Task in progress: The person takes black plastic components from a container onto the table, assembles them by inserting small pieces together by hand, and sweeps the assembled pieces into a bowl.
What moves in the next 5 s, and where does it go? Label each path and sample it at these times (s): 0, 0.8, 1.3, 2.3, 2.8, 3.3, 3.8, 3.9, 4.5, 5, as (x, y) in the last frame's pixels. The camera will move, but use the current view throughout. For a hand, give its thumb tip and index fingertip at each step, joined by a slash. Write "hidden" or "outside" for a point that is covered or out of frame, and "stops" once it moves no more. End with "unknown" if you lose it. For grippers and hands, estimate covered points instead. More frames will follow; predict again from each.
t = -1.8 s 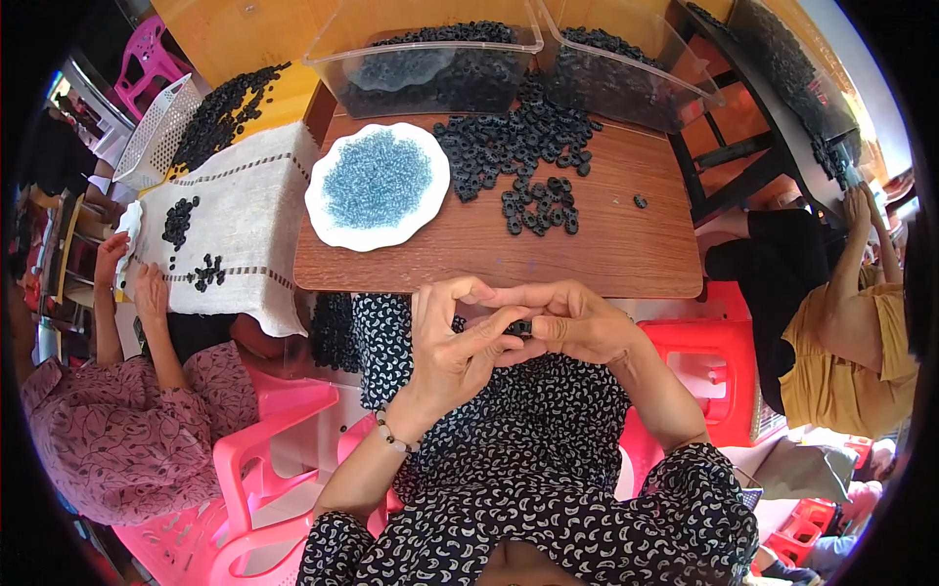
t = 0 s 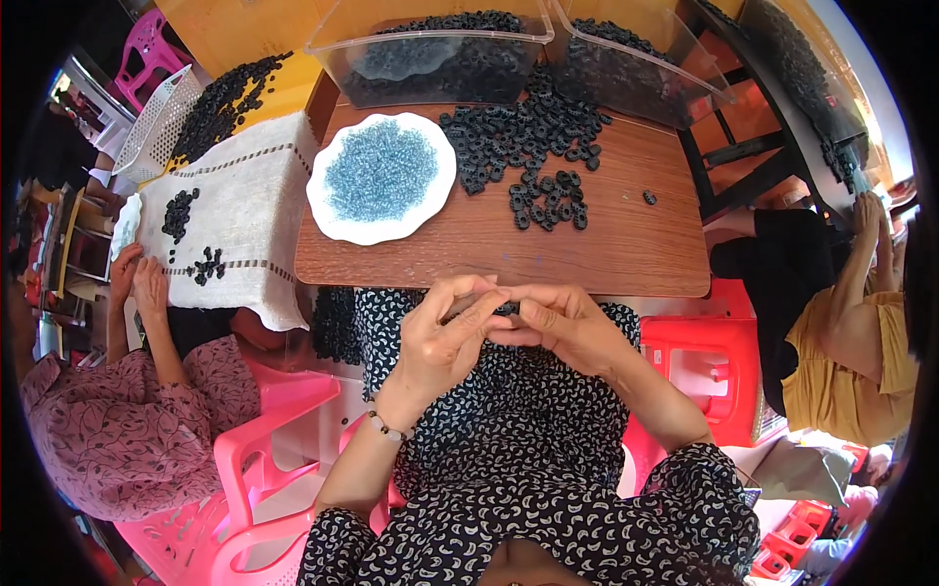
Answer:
black plastic component: (508, 309) (515, 315) (520, 318) (527, 327) (525, 323) (521, 318) stops
left hand: (499, 317)/(508, 290) (497, 324)/(509, 296) (508, 328)/(513, 300) (517, 337)/(530, 305) (517, 332)/(530, 304) (513, 331)/(522, 301) (511, 332)/(522, 309) (512, 332)/(523, 309) (507, 335)/(522, 301) (502, 333)/(518, 306)
right hand: (527, 302)/(483, 300) (530, 316)/(531, 313) (534, 320)/(542, 317) (546, 324)/(494, 316) (549, 318)/(500, 319) (542, 315)/(494, 314) (550, 318)/(501, 317) (546, 317)/(501, 316) (545, 312)/(499, 317) (535, 314)/(492, 320)

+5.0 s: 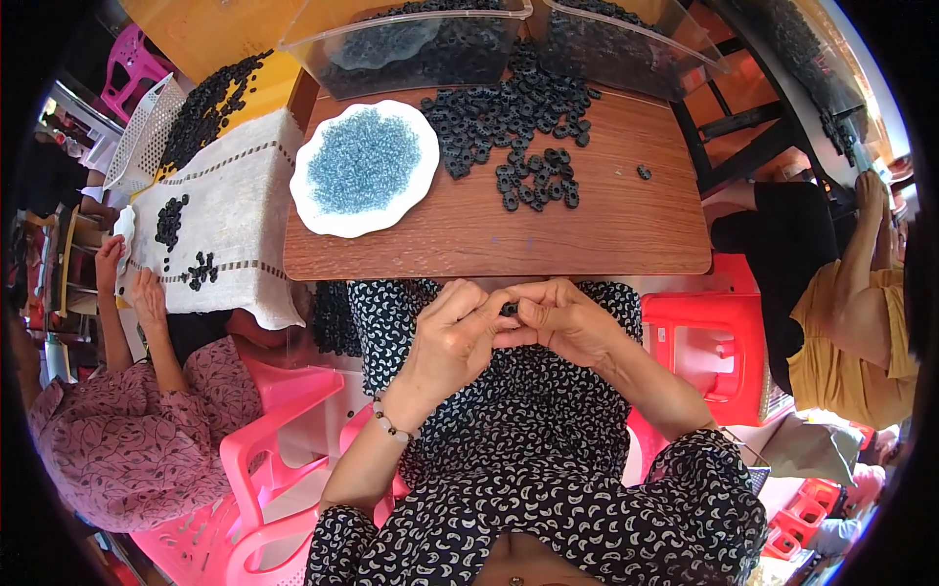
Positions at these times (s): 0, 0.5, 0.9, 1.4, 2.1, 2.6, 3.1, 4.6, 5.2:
left hand: (496, 319)/(510, 292) (494, 308)/(501, 280) (498, 310)/(504, 281) (502, 313)/(506, 287) (509, 321)/(518, 294) (518, 328)/(521, 298) (511, 327)/(511, 294) (510, 320)/(503, 284) (516, 319)/(510, 286)
right hand: (526, 299)/(484, 307) (515, 293)/(504, 291) (518, 297)/(515, 301) (519, 303)/(522, 304) (529, 307)/(522, 300) (541, 309)/(492, 313) (542, 297)/(492, 309) (537, 260)/(491, 299) (517, 293)/(518, 296)

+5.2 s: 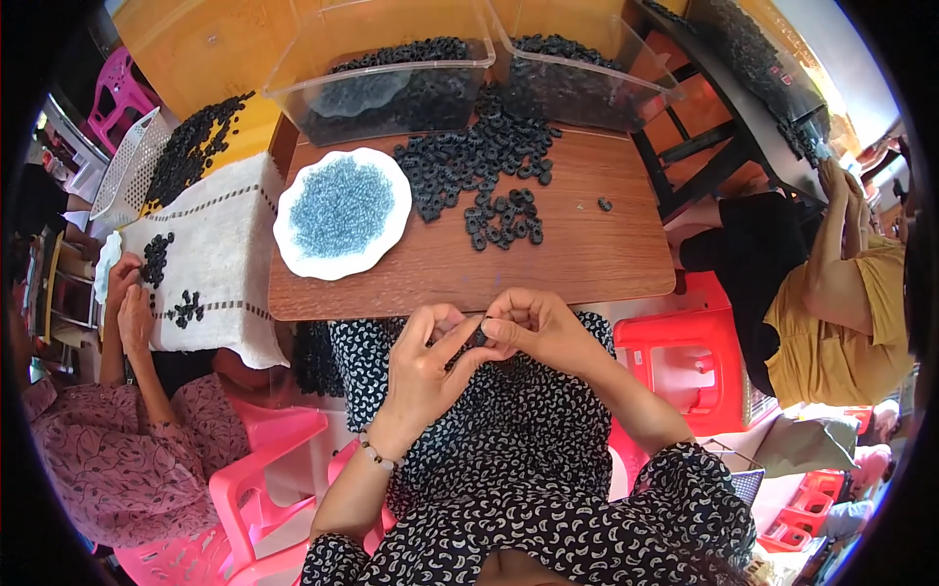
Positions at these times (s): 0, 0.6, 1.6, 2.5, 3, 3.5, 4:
black plastic component: (478, 337) (616, 52) hidden hidden hidden hidden hidden
black plastic component: (536, 236) (536, 236) (542, 237) (514, 279) (462, 323) (434, 309) (408, 295)
left hand: (488, 349)/(481, 318) (482, 336)/(477, 332) (481, 340)/(471, 345) (477, 332)/(475, 319) (459, 316)/(470, 301) (432, 299)/(444, 282) (429, 297)/(420, 266)
right hand: (488, 325)/(489, 327) (618, 41)/(622, 51) (532, 250)/(551, 231) (527, 286)/(513, 276) (474, 336)/(471, 309) (436, 222)/(432, 213) (392, 210)/(392, 200)

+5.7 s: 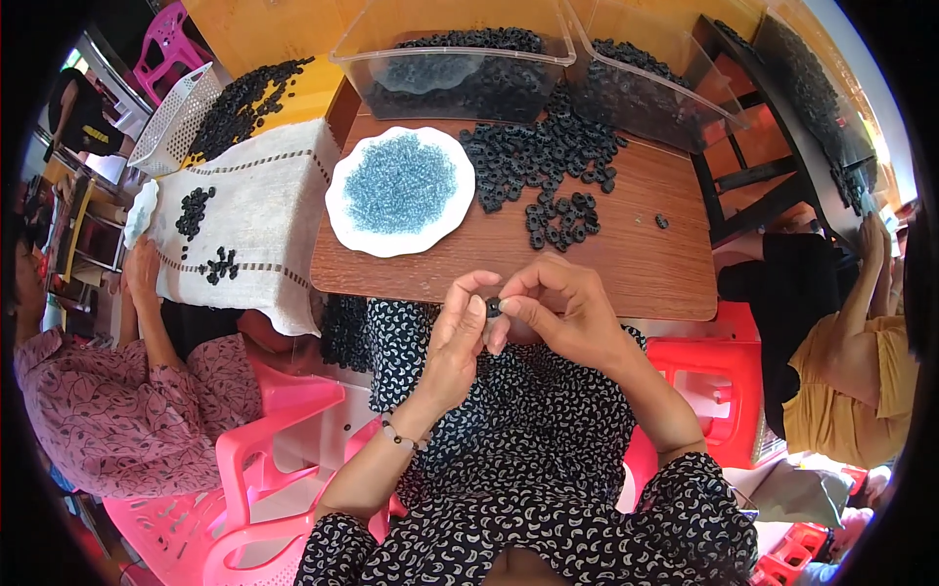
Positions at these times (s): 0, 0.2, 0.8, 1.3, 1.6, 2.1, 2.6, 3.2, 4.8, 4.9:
black plastic component: (493, 308) (499, 312) (525, 340) (512, 315) (510, 311) (516, 317) (515, 315) (517, 319) (528, 333) (528, 333)
left hand: (472, 293)/(495, 277) (480, 296)/(504, 282) (525, 347)/(538, 330) (511, 317)/(532, 317) (507, 312)/(528, 312) (515, 321)/(532, 317) (515, 319)/(531, 313) (522, 328)/(529, 310) (524, 340)/(530, 320) (523, 341)/(530, 321)
right hand: (508, 303)/(511, 294) (507, 309)/(509, 293) (534, 354)/(524, 328) (580, 254)/(582, 237) (590, 242)/(593, 229) (565, 254)/(568, 246) (574, 260)/(576, 250) (539, 314)/(545, 308) (541, 333)/(546, 336) (540, 333)/(547, 336)

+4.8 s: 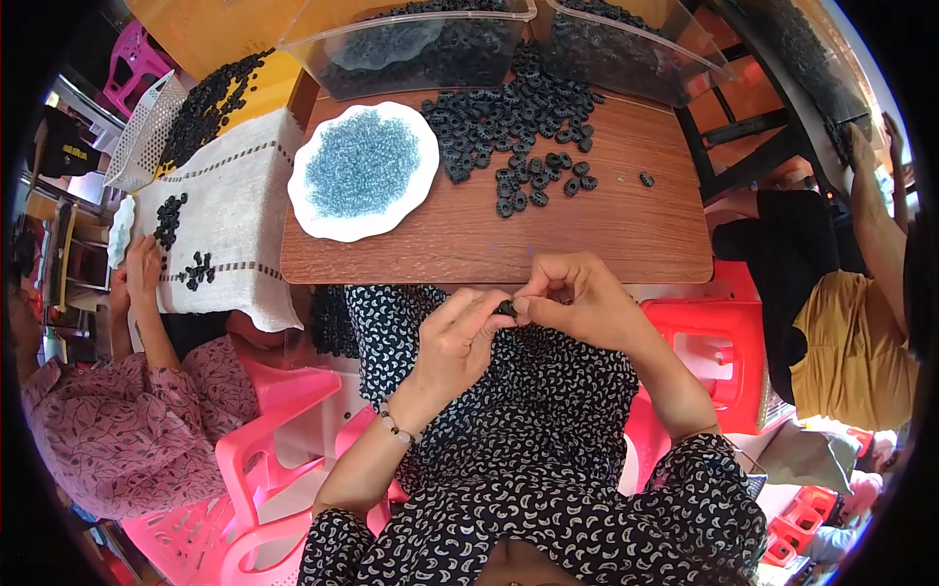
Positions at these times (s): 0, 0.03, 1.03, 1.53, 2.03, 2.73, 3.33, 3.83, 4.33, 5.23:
black plastic component: (506, 308) (506, 308) (512, 316) (504, 311) (494, 294) (647, 17) hidden hidden hidden hidden
black plastic component: (588, 182) (588, 182) (588, 182) (588, 182) (588, 182) (588, 182) (588, 182) (576, 187) (501, 303) hidden
left hand: (503, 315)/(508, 294) (502, 316)/(507, 294) (504, 323)/(510, 295) (499, 320)/(504, 292) (502, 319)/(489, 281) (503, 307)/(500, 293) (502, 309)/(500, 301) (499, 306)/(497, 301) (506, 312)/(505, 286) (480, 281)/(490, 272)
right hand: (520, 307)/(526, 309) (519, 307)/(527, 310) (524, 313)/(480, 311) (513, 301)/(473, 311) (516, 269)/(487, 290) (649, 14)/(644, 27) (600, 162)/(602, 159) (585, 198)/(587, 185) (520, 311)/(507, 291) (460, 182)/(462, 173)

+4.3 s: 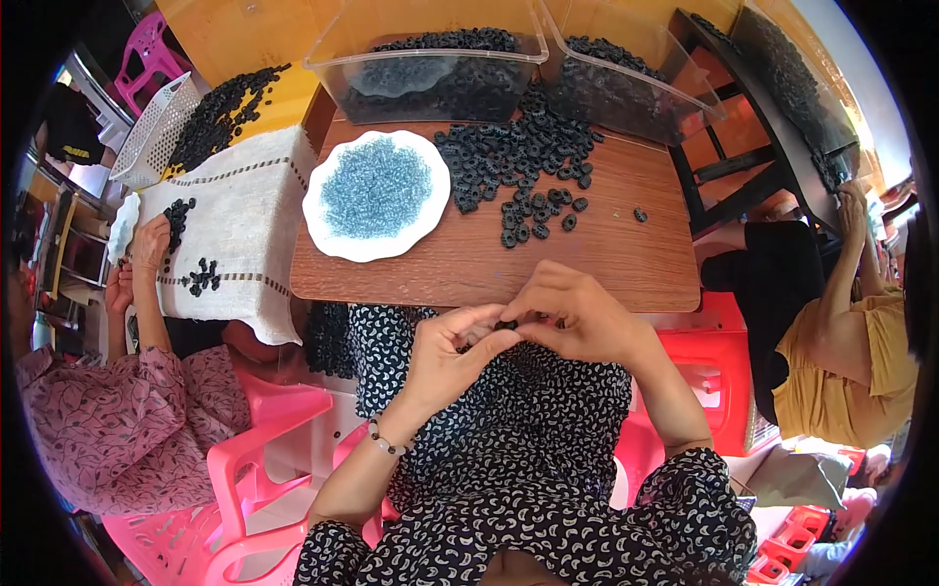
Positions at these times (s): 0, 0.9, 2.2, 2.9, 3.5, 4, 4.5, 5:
black plastic component: (506, 325) hidden (449, 295) (473, 312) (483, 308) stops
left hand: (507, 336)/(507, 312) (484, 306)/(493, 298) (468, 306)/(462, 275) (488, 322)/(481, 297) (487, 319)/(486, 291) (490, 318)/(488, 296) (494, 322)/(494, 299) (495, 324)/(495, 304)
right hand: (522, 335)/(510, 315) (469, 213)/(472, 204) (465, 261)/(466, 247) (505, 314)/(493, 307) (569, 191)/(562, 180) (566, 167)/(551, 157) (557, 149)/(548, 144) (563, 166)/(562, 149)

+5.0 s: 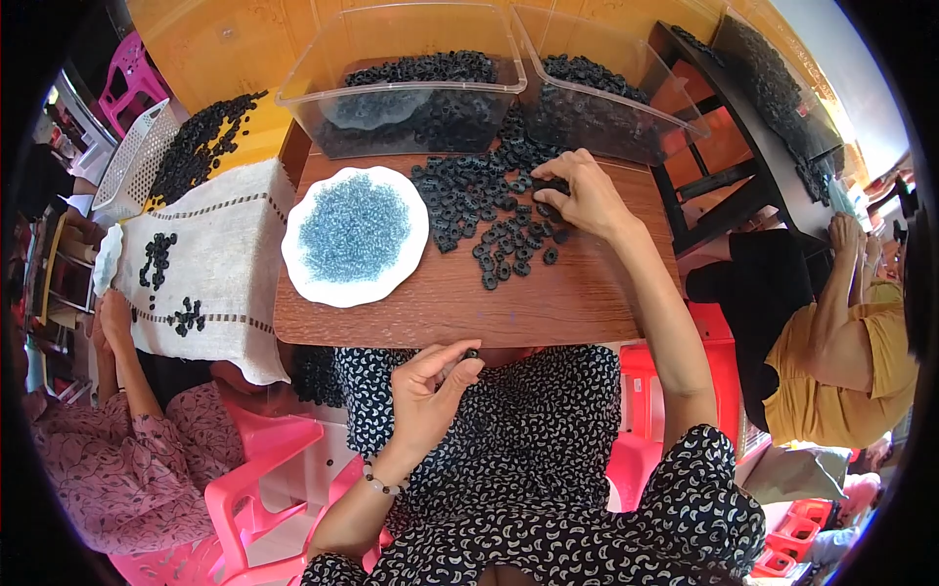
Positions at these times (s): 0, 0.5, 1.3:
right hand: (542, 195)/(541, 177) (547, 194)/(536, 187) (554, 244)/(543, 234)

